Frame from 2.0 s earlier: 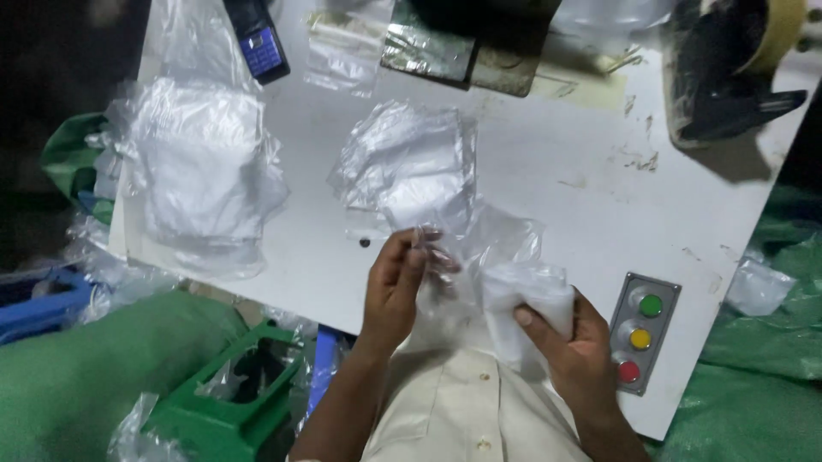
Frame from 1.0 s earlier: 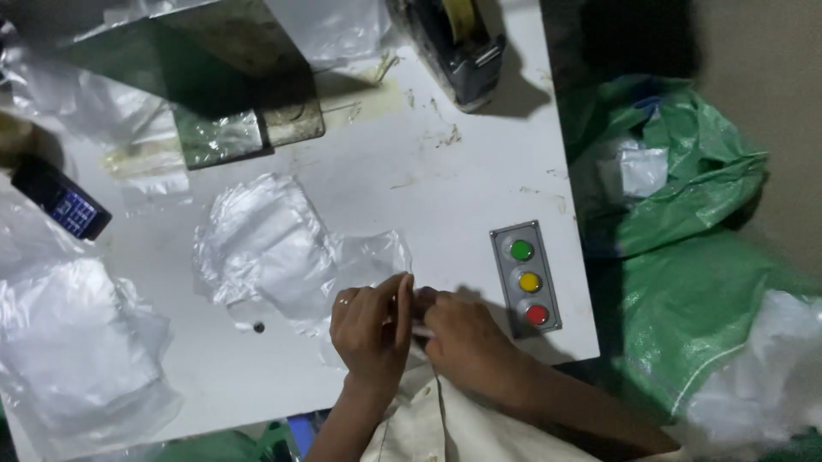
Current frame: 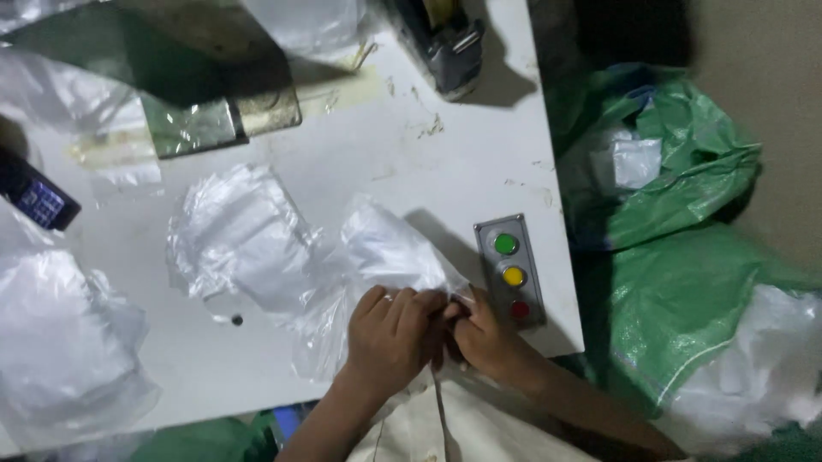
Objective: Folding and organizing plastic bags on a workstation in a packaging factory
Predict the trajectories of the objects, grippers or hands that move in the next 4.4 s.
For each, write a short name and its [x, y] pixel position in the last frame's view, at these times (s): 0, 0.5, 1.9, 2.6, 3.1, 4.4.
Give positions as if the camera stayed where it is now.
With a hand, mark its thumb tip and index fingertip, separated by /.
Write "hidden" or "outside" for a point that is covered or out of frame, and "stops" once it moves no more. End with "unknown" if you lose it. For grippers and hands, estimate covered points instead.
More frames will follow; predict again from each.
bundle of clear plastic bags: [396, 252] [433, 231] [417, 311] [350, 250] [365, 240] hidden
single clear plastic bag: [392, 250] [429, 234] [417, 311] [350, 250] [365, 240] hidden
bundle of clear plastic bags: [244, 241] [244, 241] [244, 241] [244, 241] [244, 241] [274, 251]
left hand: [452, 307]/[437, 298] [407, 264]/[398, 249] [392, 282]/[390, 280] [368, 267]/[369, 269] [395, 261]/[395, 265] [216, 244]/[203, 264]
right hand: [455, 323]/[431, 323] [460, 234]/[474, 205] [435, 295]/[434, 283] [430, 2]/[443, 25] [460, 190]/[464, 209] [328, 330]/[336, 261]

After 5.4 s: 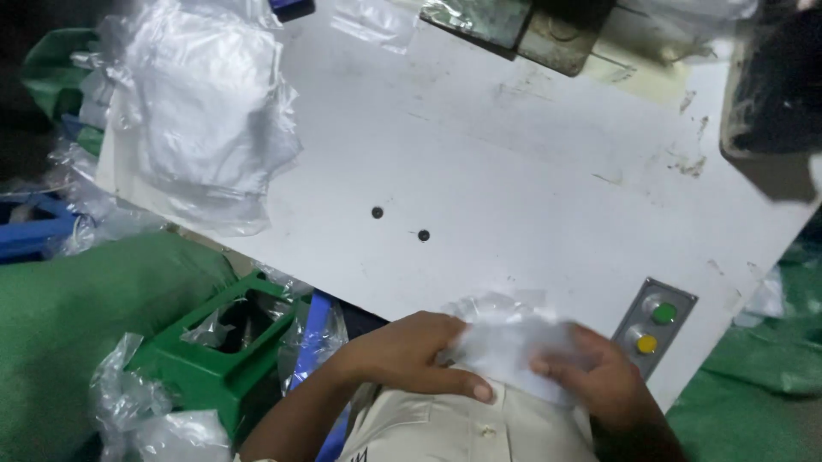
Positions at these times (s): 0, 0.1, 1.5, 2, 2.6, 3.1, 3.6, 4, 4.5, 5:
bundle of clear plastic bags: [511, 346] [513, 334] [568, 285] [500, 263] [477, 236] [495, 234] [538, 222] [517, 207] [500, 233] [477, 265]
single clear plastic bag: hidden hidden [273, 174] [468, 253] [466, 223] [482, 222] [530, 221] [511, 208] [498, 234] [476, 267]
left hand: [487, 395]/[483, 372] [484, 339]/[425, 353] [280, 171]/[252, 171] [456, 240]/[455, 248] [497, 249]/[483, 260] [500, 237]/[495, 235] [543, 263]/[537, 230] [531, 247]/[536, 198] [498, 226]/[498, 213] [467, 234]/[469, 228]
right hand: [532, 365]/[533, 342] [557, 329]/[568, 293] [534, 295]/[560, 261] [481, 275]/[485, 267] [491, 291]/[485, 276] [514, 277]/[512, 237] [589, 241]/[583, 220] [537, 233]/[559, 218] [468, 308]/[483, 266] [469, 314]/[489, 275]

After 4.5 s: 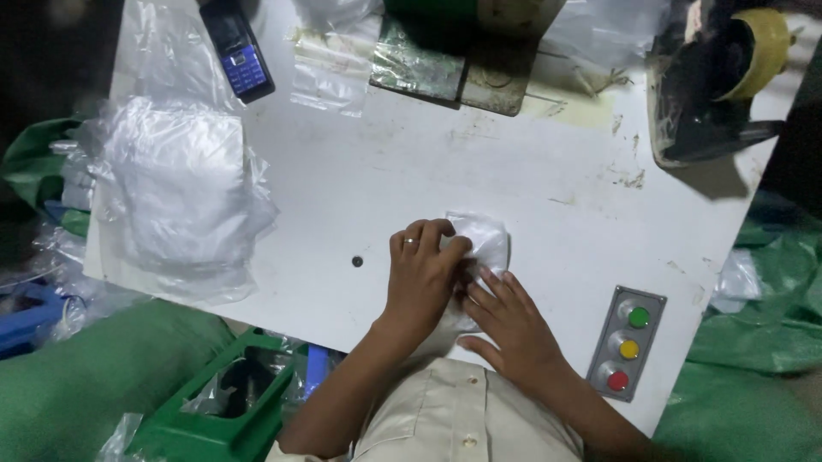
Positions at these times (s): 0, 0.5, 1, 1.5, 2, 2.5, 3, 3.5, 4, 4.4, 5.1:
bundle of clear plastic bags: [473, 263] [457, 297] [456, 325] [451, 331] [466, 273] [485, 269] [543, 295] [627, 293] stops
single clear plastic bag: [473, 263] [457, 297] [456, 325] [451, 331] [466, 273] [485, 269] [543, 295] [627, 293] stops
bundle of clear plastic bags: [604, 26] [604, 26] [604, 26] [604, 26] [604, 26] [604, 26] [604, 26] [604, 26] [613, 30] [587, 192] [554, 278]
bundle of clear plastic bags: [337, 13] [337, 13] [337, 13] [337, 13] [337, 13] [337, 13] [337, 13] [337, 13] outside [394, 182] [393, 199]
left hand: [467, 260]/[465, 248] [440, 271]/[440, 266] [446, 308]/[445, 293] [447, 321]/[443, 309] [473, 303]/[468, 315] [530, 312]/[518, 317] [532, 281]/[524, 261] outside/[282, 5] outside [393, 188]/[356, 145] [545, 284]/[529, 286]
right hand: [453, 342]/[460, 299] [455, 347]/[463, 309] [471, 310]/[472, 299] [471, 310]/[477, 303] [741, 87]/[743, 101] [603, 261]/[602, 284] [540, 292]/[559, 259] [667, 16]/[642, 24] [591, 78]/[641, 69] [573, 227]/[586, 217] [691, 327]/[624, 255]

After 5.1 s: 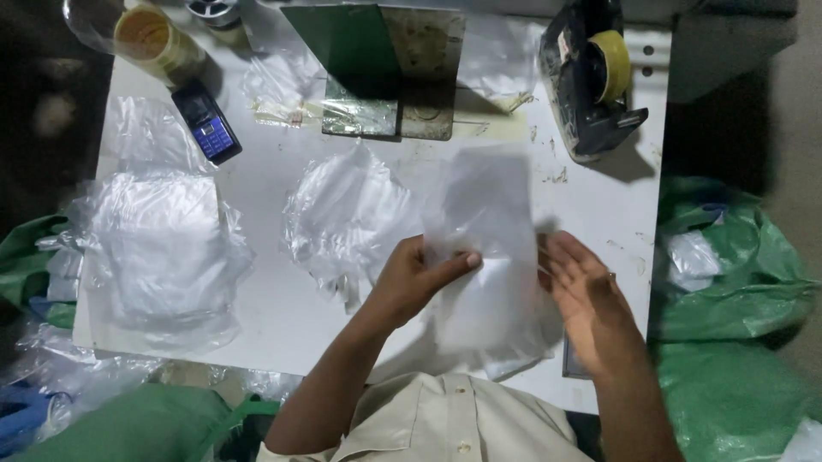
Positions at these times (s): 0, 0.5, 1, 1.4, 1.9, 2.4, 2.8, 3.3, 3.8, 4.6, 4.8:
bundle of clear plastic bags: [485, 250] [451, 328] [434, 307] [444, 317] [511, 251] [428, 306] [457, 304] [453, 282] [493, 261] [483, 306] [472, 331]
single clear plastic bag: hidden hidden hidden hidden [178, 278] [400, 300] [419, 280] [451, 277] [490, 260] [483, 303] [472, 328]
left hand: [486, 263]/[475, 268] [425, 370]/[425, 364] [365, 322]/[337, 295] [388, 353]/[389, 317] [187, 292]/[195, 302] [372, 291]/[390, 306] [443, 288]/[439, 302] [491, 320]/[486, 311] [482, 296]/[480, 283] [466, 290]/[474, 296] [463, 312]/[459, 303]
right hand: [607, 275]/[558, 235] [475, 347]/[477, 275] [452, 310]/[450, 295] [441, 349]/[434, 327] [491, 266]/[504, 243] [427, 321]/[433, 291] [463, 339]/[463, 353] [481, 337]/[477, 341] [527, 277]/[535, 264] [482, 334]/[507, 280] [483, 326]/[482, 305]

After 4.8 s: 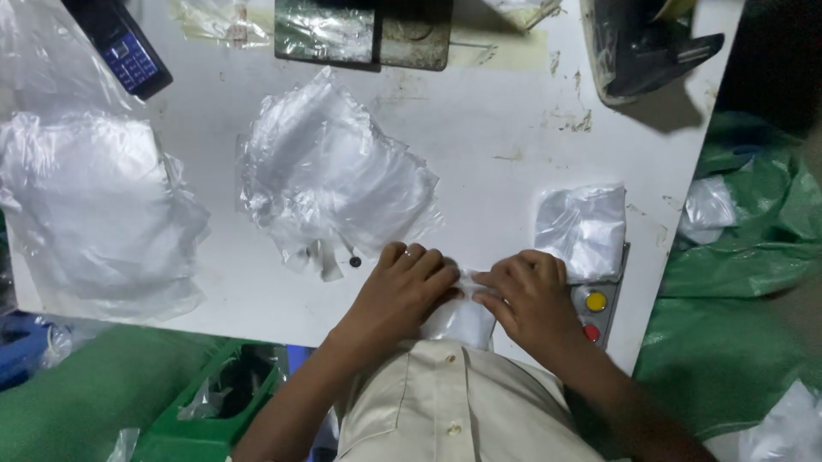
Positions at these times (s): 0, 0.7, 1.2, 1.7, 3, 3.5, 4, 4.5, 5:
bundle of clear plastic bags: [462, 312] [459, 302] [459, 307] [460, 265] [545, 288] [593, 230] stops
single clear plastic bag: [462, 312] [459, 302] [459, 307] [460, 265] [545, 288] [593, 230] stops
bundle of clear plastic bags: [334, 173] [334, 173] [334, 173] [334, 173] [334, 173] [334, 173] [332, 183] [433, 331] [399, 303]
left hand: [453, 289]/[450, 278] [448, 289]/[440, 273] [445, 280]/[431, 271] [458, 309]/[450, 307] [506, 285]/[495, 264] [298, 261]/[266, 243] [315, 197]/[294, 208] [393, 349]/[351, 381] [381, 328]/[395, 321]
right hand: [475, 299]/[476, 276] [472, 299]/[474, 280] [466, 289]/[469, 277] [722, 70]/[747, 70] [546, 303]/[554, 281] [450, 199]/[458, 152] [342, 238]/[382, 159] [484, 313]/[485, 268] [401, 340]/[409, 291]

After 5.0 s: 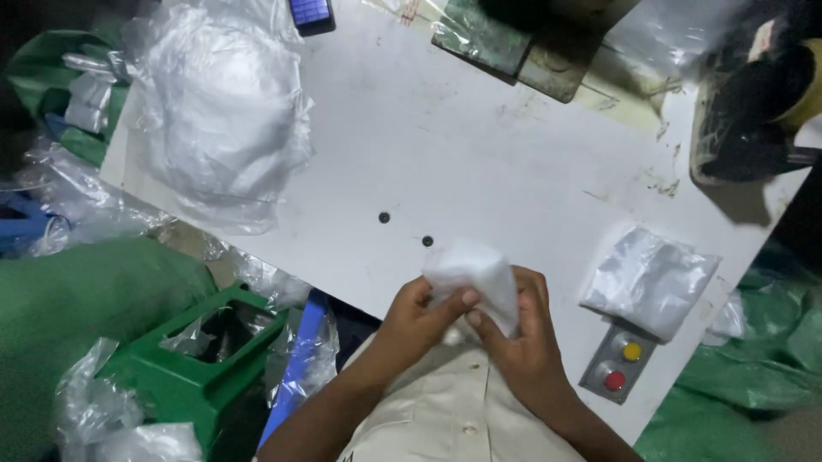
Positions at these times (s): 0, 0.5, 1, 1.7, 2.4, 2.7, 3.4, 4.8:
bundle of clear plastic bags: [473, 285] [527, 280] [501, 289] [482, 265] [503, 222] [541, 223] [492, 235] [501, 248]
single clear plastic bag: hidden [227, 111] [304, 151] [466, 228] [523, 218] [561, 221] [503, 232] [524, 252]
left hand: [474, 293]/[480, 294] [263, 177]/[242, 165] [343, 193]/[340, 195] [503, 229]/[496, 239] [539, 247]/[538, 241] [552, 244]/[555, 222] [490, 230]/[497, 192] [503, 270]/[502, 275]
right hand: [477, 314]/[494, 274] [503, 298]/[525, 266] [498, 295]/[501, 277] [513, 300]/[485, 259] [515, 269]/[505, 253] [594, 241]/[580, 219] [482, 287]/[504, 249] [820, 109]/[808, 154]

